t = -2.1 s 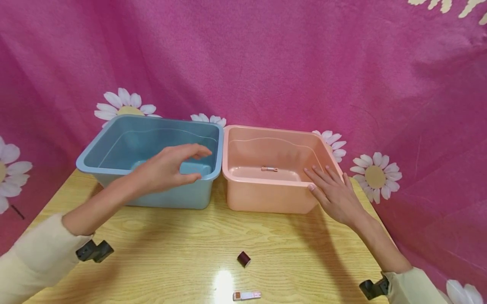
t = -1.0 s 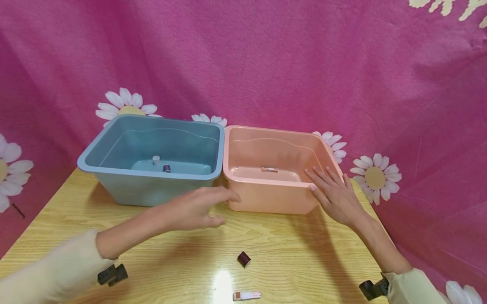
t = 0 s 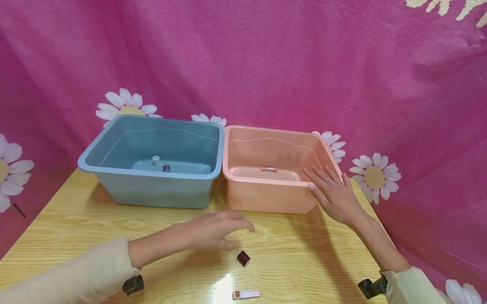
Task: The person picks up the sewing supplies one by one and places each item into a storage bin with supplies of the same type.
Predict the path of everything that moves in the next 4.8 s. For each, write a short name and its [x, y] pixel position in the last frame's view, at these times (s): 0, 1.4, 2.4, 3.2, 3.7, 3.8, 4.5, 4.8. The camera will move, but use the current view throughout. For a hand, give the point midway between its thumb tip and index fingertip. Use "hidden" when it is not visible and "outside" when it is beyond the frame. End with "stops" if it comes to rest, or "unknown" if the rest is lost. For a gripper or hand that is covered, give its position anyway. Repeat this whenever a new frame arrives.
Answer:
dark maroon thread spool: [243, 258] [243, 258] [243, 258] [244, 258] [244, 250] [243, 249] [231, 237] [228, 230]
left hand: [249, 236] [249, 249] [248, 251] [247, 254] [248, 248] [247, 246] [235, 235] [232, 227]

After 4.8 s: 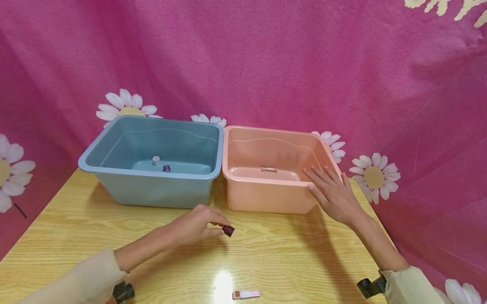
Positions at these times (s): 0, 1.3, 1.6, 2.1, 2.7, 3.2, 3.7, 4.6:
dark maroon thread spool: [228, 230] [213, 199] [203, 183] [189, 164] [176, 152] [174, 148] [170, 145] [166, 149]
left hand: [232, 227] [214, 199] [205, 184] [191, 165] [180, 153] [178, 149] [175, 146] [173, 148]

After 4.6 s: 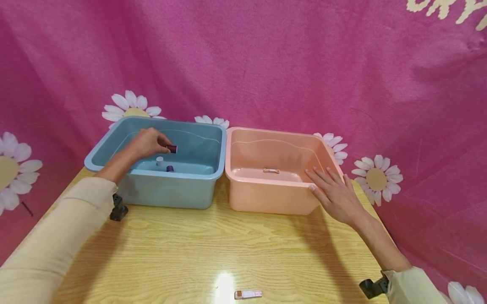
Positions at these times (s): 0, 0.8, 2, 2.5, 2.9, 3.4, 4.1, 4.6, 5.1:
dark maroon thread spool: [172, 149] [171, 153] [172, 157] [211, 168] stops
left hand: [177, 149] [175, 154] [175, 158] [177, 154] [177, 154] [180, 151] [181, 147] [177, 141] [168, 139]

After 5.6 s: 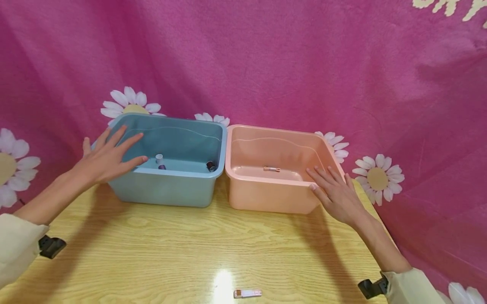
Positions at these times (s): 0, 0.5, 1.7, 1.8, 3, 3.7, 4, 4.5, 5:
small white and pink clipper: [248, 293] [248, 293] [248, 293] [248, 293] [248, 293] [248, 293] [248, 291] [247, 291] [250, 278]
right hand: [308, 177] [308, 177] [305, 184] [303, 188] [253, 268] [249, 284] [250, 286] [250, 286] [253, 273]

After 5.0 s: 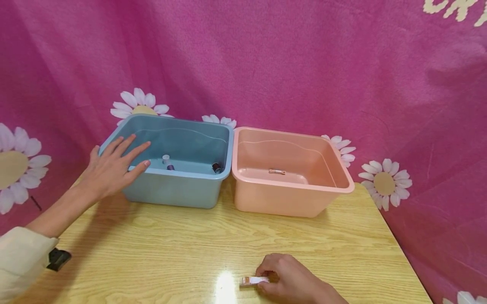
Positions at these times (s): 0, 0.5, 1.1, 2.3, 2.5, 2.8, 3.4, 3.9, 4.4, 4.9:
small white and pink clipper: [255, 280] [266, 252] [288, 205] [292, 166] [290, 164] [287, 164] [283, 169] [278, 169] stops
right hand: [259, 276] [270, 249] [294, 208] [297, 169] [296, 167] [292, 168] [287, 170] stops

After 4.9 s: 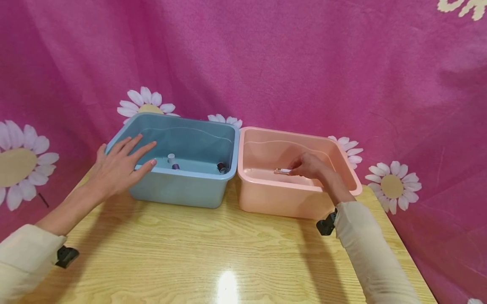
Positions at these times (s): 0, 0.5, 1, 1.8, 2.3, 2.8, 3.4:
right hand: [290, 172] [290, 171] [291, 169] [291, 150] [298, 147] [306, 149] [317, 157]

